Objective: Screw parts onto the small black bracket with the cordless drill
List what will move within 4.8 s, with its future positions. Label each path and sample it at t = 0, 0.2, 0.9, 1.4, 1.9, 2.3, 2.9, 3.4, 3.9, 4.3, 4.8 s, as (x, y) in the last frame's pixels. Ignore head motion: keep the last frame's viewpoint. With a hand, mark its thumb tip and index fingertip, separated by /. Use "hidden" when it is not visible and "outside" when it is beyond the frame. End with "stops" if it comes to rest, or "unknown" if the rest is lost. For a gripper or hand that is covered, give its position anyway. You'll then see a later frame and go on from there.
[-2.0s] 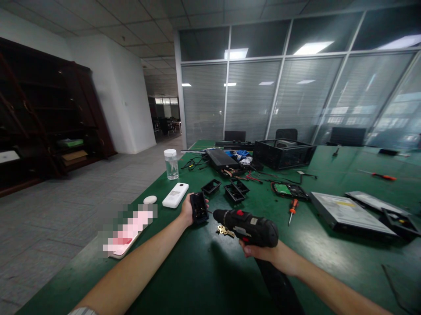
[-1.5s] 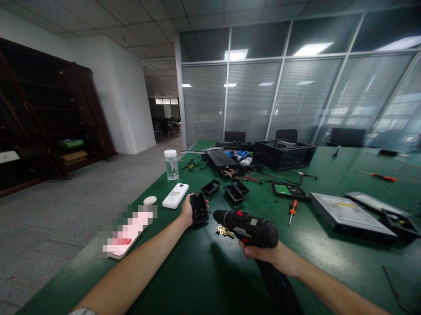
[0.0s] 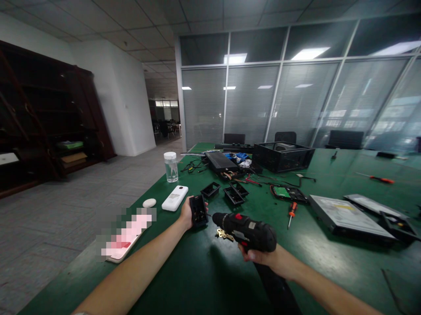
right hand: (247, 256)/(242, 250) (247, 256)/(241, 249) (245, 253)/(240, 250) (245, 253)/(243, 253) (245, 253)/(235, 238) (244, 254)/(235, 238) (245, 252)/(242, 251) (245, 252)/(242, 250) (245, 253)/(242, 250) (245, 253)/(243, 250) (245, 252)/(240, 247)

